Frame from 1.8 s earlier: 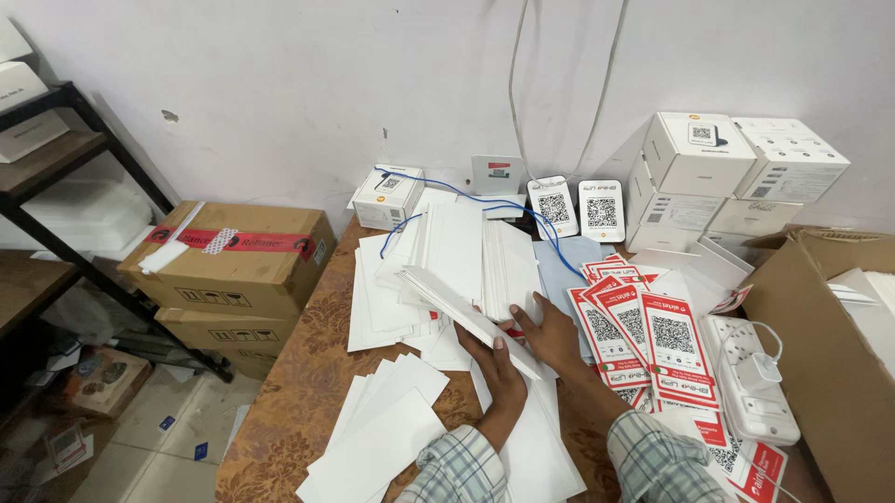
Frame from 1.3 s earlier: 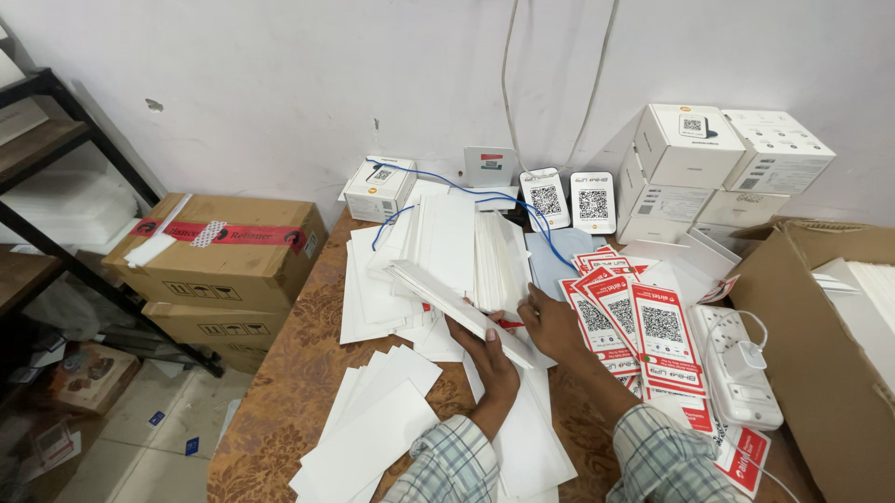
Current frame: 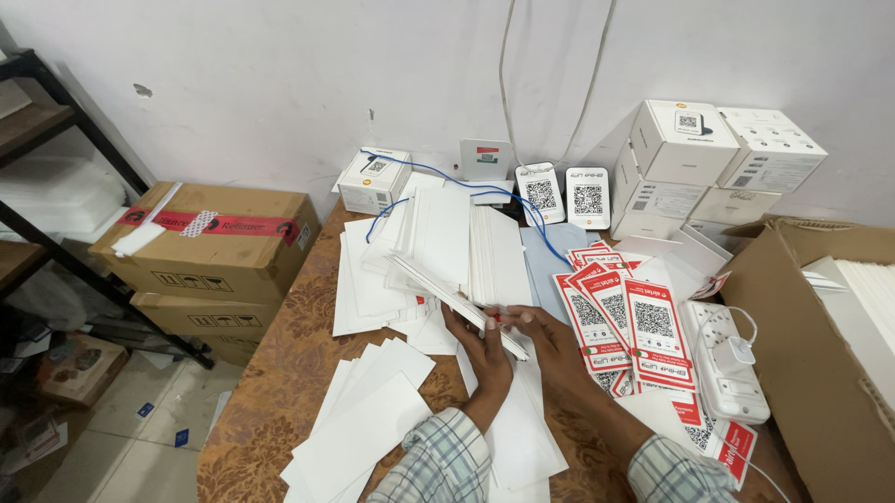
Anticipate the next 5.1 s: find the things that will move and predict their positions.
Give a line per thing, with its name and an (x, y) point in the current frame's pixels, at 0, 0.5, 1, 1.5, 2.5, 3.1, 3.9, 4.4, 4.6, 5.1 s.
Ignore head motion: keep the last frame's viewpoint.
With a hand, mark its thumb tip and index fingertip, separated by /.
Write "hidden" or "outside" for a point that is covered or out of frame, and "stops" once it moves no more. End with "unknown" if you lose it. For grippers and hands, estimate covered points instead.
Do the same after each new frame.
white envelope: (509, 258) (507, 253) (507, 255) (522, 255) (458, 279) hidden hidden hidden hidden hidden
white envelope: hidden hidden hidden hidden (507, 256) (507, 256) (505, 260) (521, 257) (521, 264) (463, 300)
right hand: (528, 318)/(510, 313) (495, 295)/(519, 285) (512, 303)/(527, 271) (552, 300)/(572, 263) (521, 326)/(518, 302) (520, 319)/(505, 307) (501, 315)/(529, 290) (544, 304)/(553, 272) (552, 312)/(558, 277) (523, 342)/(512, 304)

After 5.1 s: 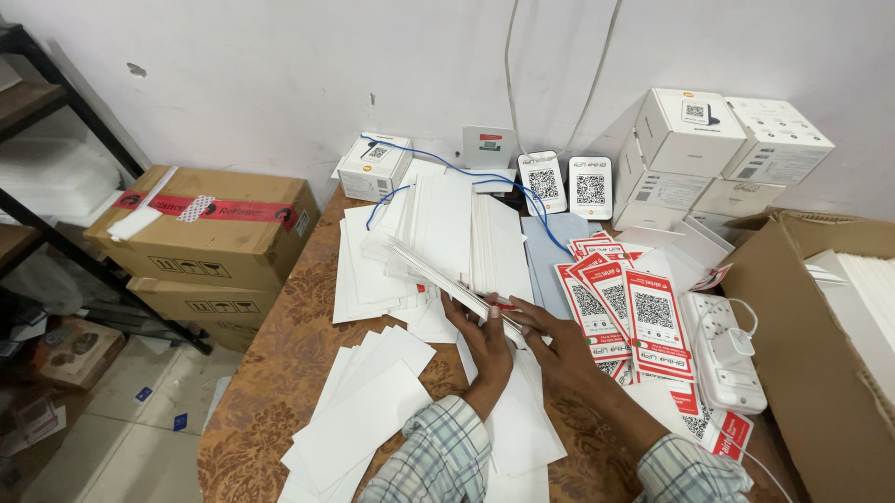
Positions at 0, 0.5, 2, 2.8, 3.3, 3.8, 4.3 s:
stack of white envelopes: (459, 293) (459, 293) (467, 285) (506, 285) (486, 297) (466, 310) (468, 309)
white envelope: (508, 247) (506, 248) (470, 280) hidden hidden hidden hidden
left hand: (495, 307)/(447, 289) (489, 307)/(443, 289) (512, 309)/(451, 285) (555, 326)/(485, 281) (543, 320)/(474, 290) (509, 318)/(457, 296) (507, 319)/(459, 289)
right hand: (525, 333)/(515, 295) (514, 289)/(525, 276) (536, 350)/(509, 312) (544, 347)/(542, 337) (546, 352)/(531, 325) (507, 297)/(531, 283) (515, 288)/(520, 280)

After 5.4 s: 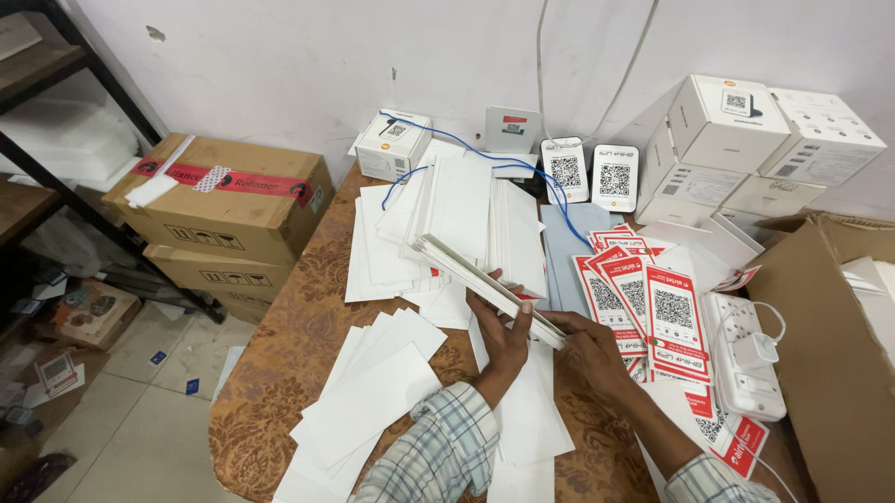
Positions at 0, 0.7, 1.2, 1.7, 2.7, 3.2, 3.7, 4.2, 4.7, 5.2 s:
stack of white envelopes: (489, 291) (499, 291) (521, 295) (517, 291) (484, 290) (489, 289) (491, 297) (509, 294) (516, 290) (489, 306)
white envelope: (524, 238) (526, 234) (523, 231) (527, 231) (559, 228) (496, 276) hidden hidden hidden hidden
white envelope: hidden hidden hidden hidden hidden (527, 235) (527, 235) (524, 232) (553, 240) (540, 243)
left hand: (528, 302)/(480, 275) (546, 318)/(488, 276) (564, 335)/(504, 278) (562, 328)/(502, 276) (521, 297)/(469, 272) (519, 298)/(470, 272) (532, 311)/(479, 275) (554, 332)/(495, 280) (564, 329)/(500, 277) (516, 310)/(477, 280)
right hand: (573, 335)/(545, 316) (529, 277)/(547, 265) (532, 284)/(543, 259) (524, 281)/(542, 259) (590, 292)/(577, 273) (574, 333)/(553, 311) (547, 286)/(552, 279) (512, 285)/(540, 266) (567, 272)/(561, 286) (585, 303)/(567, 295)

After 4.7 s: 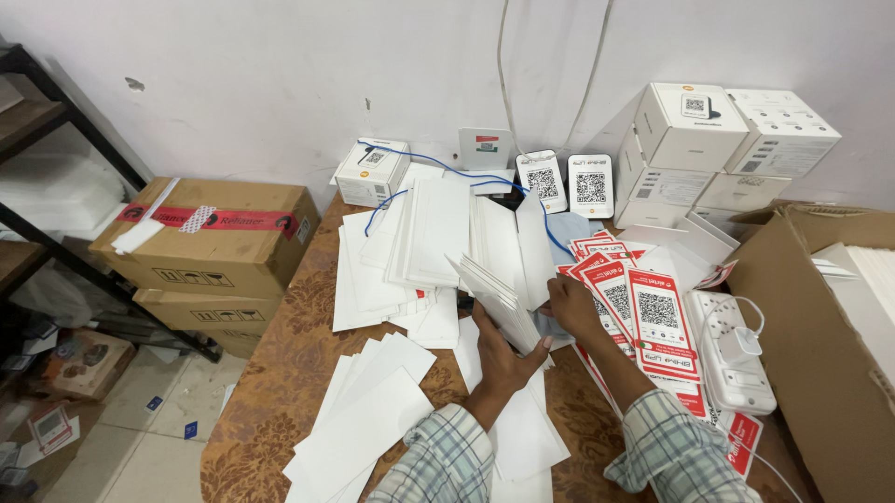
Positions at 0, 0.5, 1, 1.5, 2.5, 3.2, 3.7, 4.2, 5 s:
stack of white envelopes: (499, 303) (475, 320) (472, 315) (469, 316) (470, 318) (470, 316) stops
white envelope: (534, 251) (520, 255) (477, 295) hidden hidden hidden hidden hidden hidden
white envelope: hidden hidden (507, 253) (507, 253) (516, 253) (485, 259) hidden hidden hidden
left hand: (549, 338)/(483, 291) (501, 323)/(462, 296) (494, 314)/(454, 294) (490, 312)/(466, 296) (490, 315)/(464, 296) (491, 314)/(458, 296) (491, 313)/(451, 298) stops
right hand: (551, 281)/(547, 296) (569, 310)/(552, 304) (560, 340)/(536, 322) (540, 304)/(524, 303) (533, 273)/(532, 271) (549, 310)/(540, 288) (537, 330)/(521, 329) (498, 290)/(527, 277) (525, 280)/(528, 274)

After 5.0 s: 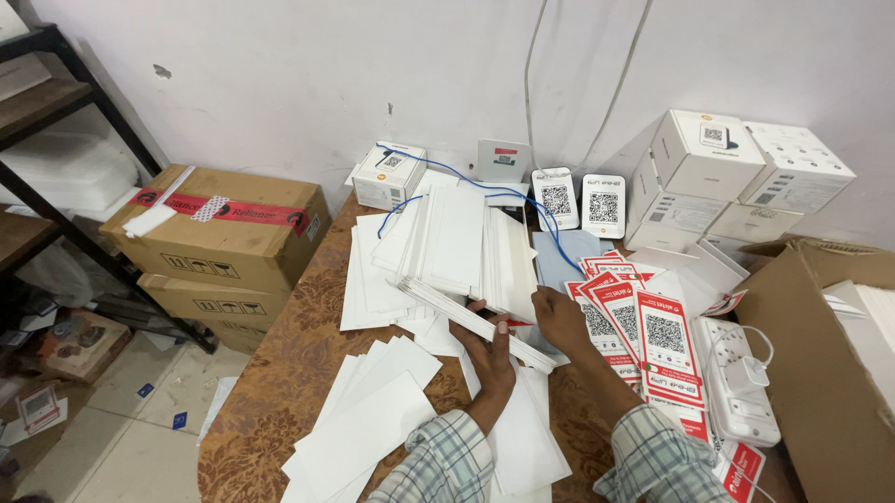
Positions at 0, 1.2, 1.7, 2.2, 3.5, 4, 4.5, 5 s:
white envelope: hidden hidden hidden hidden (508, 261) (507, 258) (508, 259) (542, 260)
right hand: (536, 294)/(539, 289) (561, 339)/(537, 341) (499, 306)/(533, 291) (530, 291)/(530, 291) (540, 310)/(535, 310) (498, 307)/(537, 289) (506, 303)/(533, 288) (559, 293)/(560, 288)

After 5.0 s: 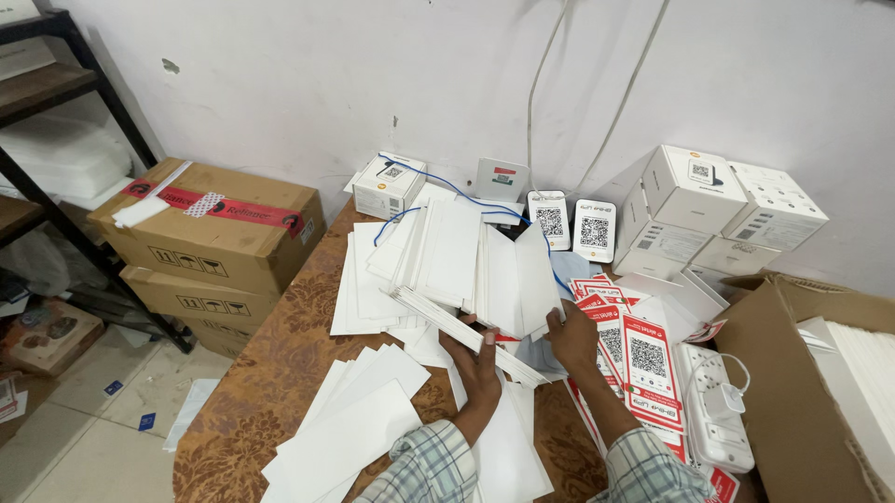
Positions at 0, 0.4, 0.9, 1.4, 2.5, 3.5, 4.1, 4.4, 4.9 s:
white envelope: (537, 278) (538, 282) (527, 269) (473, 318) hidden hidden hidden hidden hidden
white envelope: hidden hidden hidden (503, 270) (503, 275) (478, 323) hidden hidden hidden
right hand: (552, 312)/(553, 307) (553, 314)/(556, 309) (562, 315)/(565, 304) (540, 345)/(531, 339) (495, 316)/(518, 303) (548, 363)/(522, 347) (493, 320)/(513, 307) (484, 322)/(513, 309) (518, 314)/(534, 290)

